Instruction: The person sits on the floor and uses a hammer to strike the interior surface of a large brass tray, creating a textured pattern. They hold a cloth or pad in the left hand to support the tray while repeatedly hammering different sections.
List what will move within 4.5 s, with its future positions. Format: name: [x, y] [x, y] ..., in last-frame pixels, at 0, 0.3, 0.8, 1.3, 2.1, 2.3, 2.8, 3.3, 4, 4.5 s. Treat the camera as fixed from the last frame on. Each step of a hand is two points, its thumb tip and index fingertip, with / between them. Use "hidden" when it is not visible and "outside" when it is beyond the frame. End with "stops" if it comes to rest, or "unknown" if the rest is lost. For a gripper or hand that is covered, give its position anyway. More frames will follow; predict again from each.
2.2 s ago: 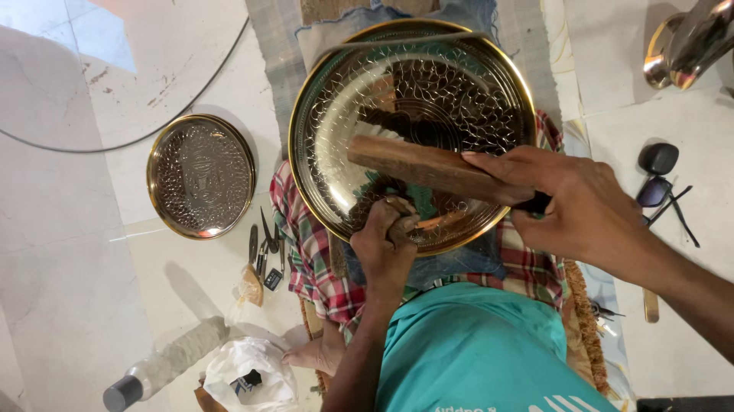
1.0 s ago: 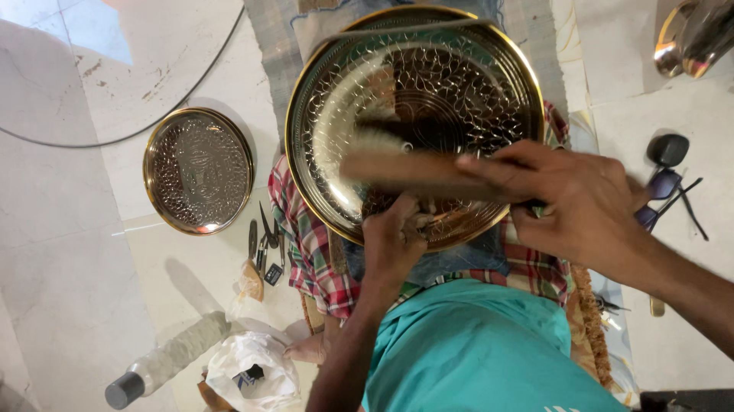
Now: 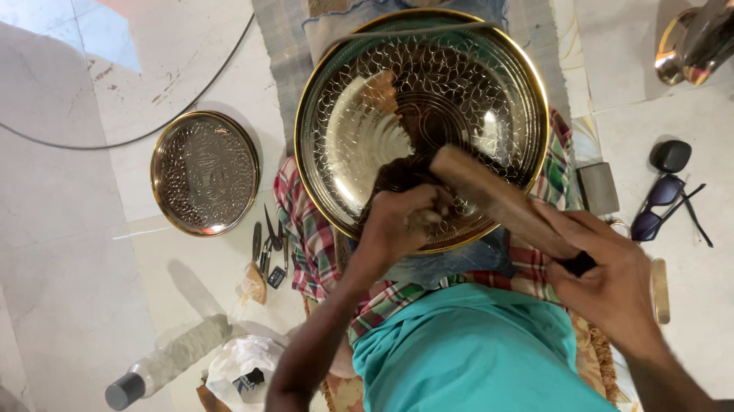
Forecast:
wooden mallet stick: [510, 208] [511, 216] [468, 175] [499, 207] [581, 305] [579, 312] [542, 298] [570, 310] [558, 275] [522, 268]
small metal chisel: [437, 203] [425, 214] [417, 218] [440, 222] [469, 254] [467, 252] [478, 240] [478, 250] [452, 237] [441, 234]
left hand: [429, 227]/[449, 202] [421, 222]/[429, 203] [417, 230]/[426, 213] [453, 244]/[457, 219] [442, 253]/[471, 254] [442, 254]/[466, 252] [459, 238]/[455, 239] [462, 249]/[482, 249] [438, 246]/[468, 231] [444, 256]/[449, 233]
right hand: [556, 267]/[544, 202] [524, 274]/[532, 211] [537, 203]/[477, 158] [564, 261]/[533, 197] [551, 338]/[580, 305] [559, 344]/[583, 306] [536, 351]/[561, 301] [549, 342]/[583, 304] [552, 323]/[576, 273] [548, 327]/[553, 266]

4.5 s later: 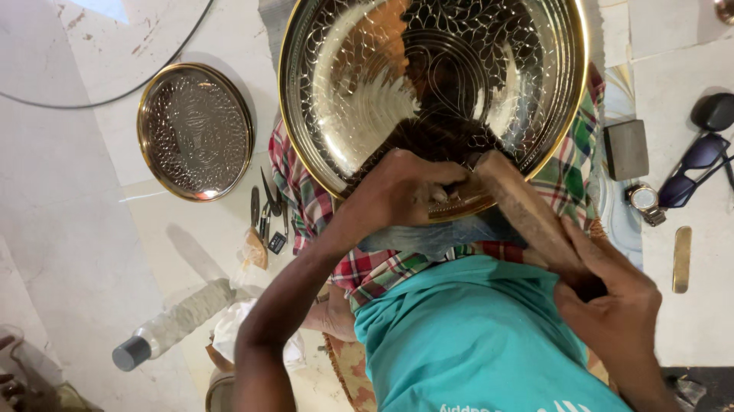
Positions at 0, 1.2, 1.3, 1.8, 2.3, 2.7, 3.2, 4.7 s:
wooden mallet stick: [537, 223] [497, 153] [521, 104] [554, 200] [558, 246] [579, 264] [558, 224] [467, 156]
small metal chisel: [454, 185] [436, 183] [444, 172] [469, 188] [473, 192] [481, 203] [471, 185] [405, 197]
left hand: [456, 209]/[463, 184] [420, 180]/[446, 171] [416, 182]/[447, 162] [429, 191]/[478, 177] [455, 189]/[492, 187] [444, 194]/[494, 197] [456, 195]/[484, 178] [400, 188]/[409, 177]
right hand: [560, 283]/[571, 221] [570, 189]/[532, 144] [581, 191]/[543, 140] [572, 259]/[578, 226] [548, 293]/[585, 247] [558, 292]/[602, 265] [566, 275]/[594, 223] [547, 188]/[470, 139]

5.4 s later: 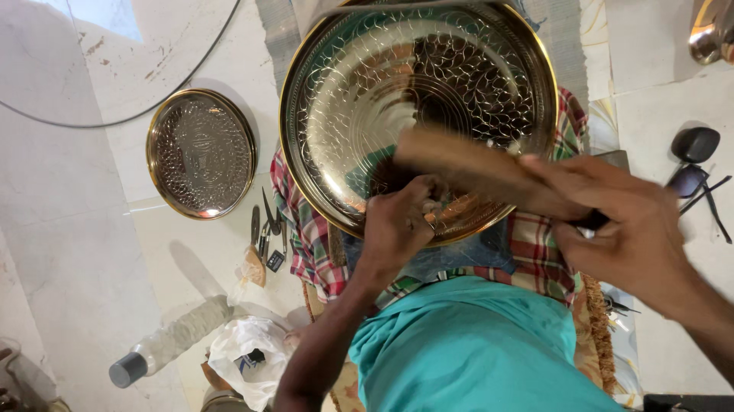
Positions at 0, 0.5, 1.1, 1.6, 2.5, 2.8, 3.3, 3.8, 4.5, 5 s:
wooden mallet stick: [499, 177] [530, 230] [556, 247] [573, 253] [525, 177] [521, 149] [517, 155] [469, 125] [508, 140] [543, 229]
small metal chisel: [434, 197] [454, 205] [478, 198] [481, 199] [444, 183] [444, 182] [420, 175] [418, 174] [437, 179] [454, 181]
left hand: [423, 217]/[437, 186] [459, 216]/[469, 198] [442, 201]/[489, 193] [454, 201]/[491, 198] [431, 203]/[453, 166] [424, 203]/[443, 165] [413, 198]/[425, 163] [414, 186]/[423, 165] [424, 200]/[443, 165] [425, 190]/[465, 171]
right hand: [566, 225]/[535, 157] [558, 288]/[565, 228] [536, 290]/[574, 247] [549, 297]/[592, 255] [579, 239]/[564, 167] [559, 207]/[551, 121] [546, 219]/[543, 146] [545, 192]/[510, 109] [557, 207]/[548, 121] [542, 282]/[572, 230]

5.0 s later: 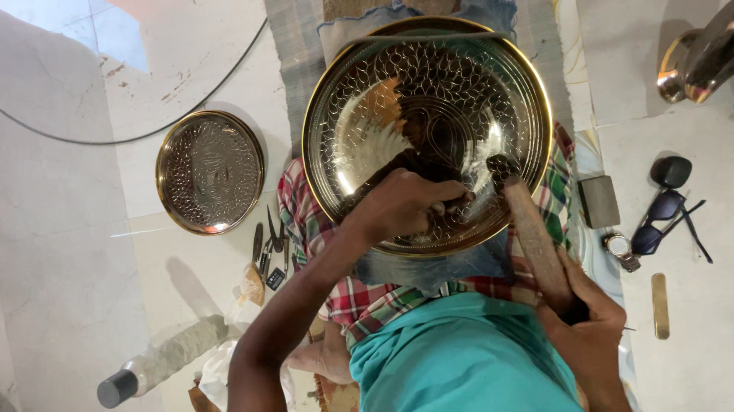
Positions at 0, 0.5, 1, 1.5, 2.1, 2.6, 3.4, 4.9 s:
wooden mallet stick: [539, 250] [561, 247] [508, 194] [482, 183] [466, 159] [488, 196] [545, 227] [530, 274]
small metal chisel: [456, 203] [462, 211] [427, 206] [415, 208] [412, 204] [424, 209] [454, 203] [456, 225]
left hand: [429, 212]/[466, 194] [426, 216]/[475, 207] [419, 218]/[431, 189] [404, 214]/[414, 194] [405, 205]/[414, 189] [416, 219]/[430, 189] [419, 213]/[463, 193] [426, 223]/[475, 221]
right hand: [540, 300]/[565, 250] [550, 284]/[585, 248] [571, 230]/[535, 176] [559, 224]/[513, 162] [540, 211]/[509, 142] [553, 236]/[518, 181] [540, 264]/[567, 222] [534, 311]/[554, 277]

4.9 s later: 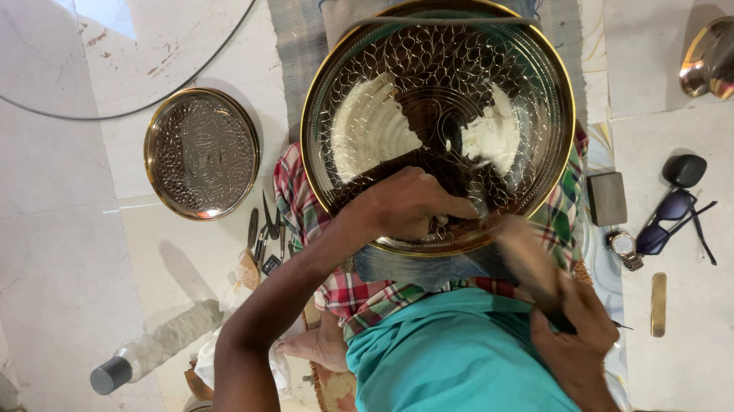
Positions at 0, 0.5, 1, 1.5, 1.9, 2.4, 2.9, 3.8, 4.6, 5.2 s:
wooden mallet stick: [536, 270] [546, 230] [508, 173] [475, 178] [485, 186] [447, 163] [477, 186] [552, 246] [525, 237] [475, 172]
small metal chisel: [463, 219] [446, 209] [419, 205] [406, 213] [404, 211] [407, 213] [417, 217] [441, 202] [444, 209] [405, 210]
left hand: [432, 215]/[483, 215] [424, 226]/[455, 197] [413, 224]/[420, 188] [416, 231]/[411, 208] [408, 224]/[407, 204] [409, 225]/[410, 212] [415, 224]/[424, 206] [415, 220]/[445, 191] [420, 227]/[447, 196] [409, 222]/[405, 197]
right hand: [537, 308]/[561, 275] [553, 279]/[570, 226] [567, 225]/[532, 142] [564, 216]/[496, 150] [565, 221]/[504, 161] [519, 209]/[450, 134] [535, 218]/[486, 154] [531, 295]/[564, 250] [549, 283]/[563, 233] [567, 218]/[508, 144]

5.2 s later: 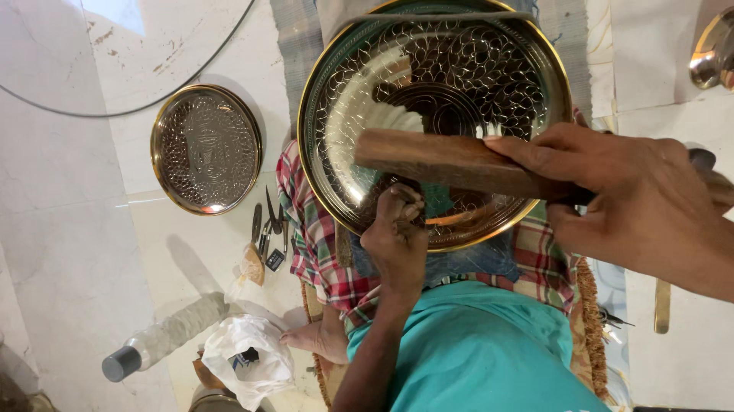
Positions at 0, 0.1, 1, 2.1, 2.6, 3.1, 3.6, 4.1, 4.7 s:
wooden mallet stick: [476, 166] [486, 180] [497, 194] [501, 177] [601, 125] [600, 251] [601, 223] [581, 234] [565, 244]
small metal chisel: [407, 204] [403, 214] [408, 214] [418, 194] [302, 217] [278, 228] [496, 155] [519, 189] [518, 211]
left hand: [411, 216]/[407, 191] [415, 222]/[400, 190] [416, 223]/[418, 193] [407, 211]/[421, 181] [323, 212]/[307, 212] [283, 223]/[271, 216] [484, 164]/[524, 144] [495, 184]/[536, 190] [503, 188]/[509, 202]
right hand: [567, 212]/[508, 138] [548, 227]/[494, 148] [560, 237]/[513, 171] [559, 236]/[540, 158] [551, 218]/[571, 180] [537, 291]/[539, 277] [560, 248]/[568, 250] [562, 253]/[583, 247] [556, 201]/[576, 207]

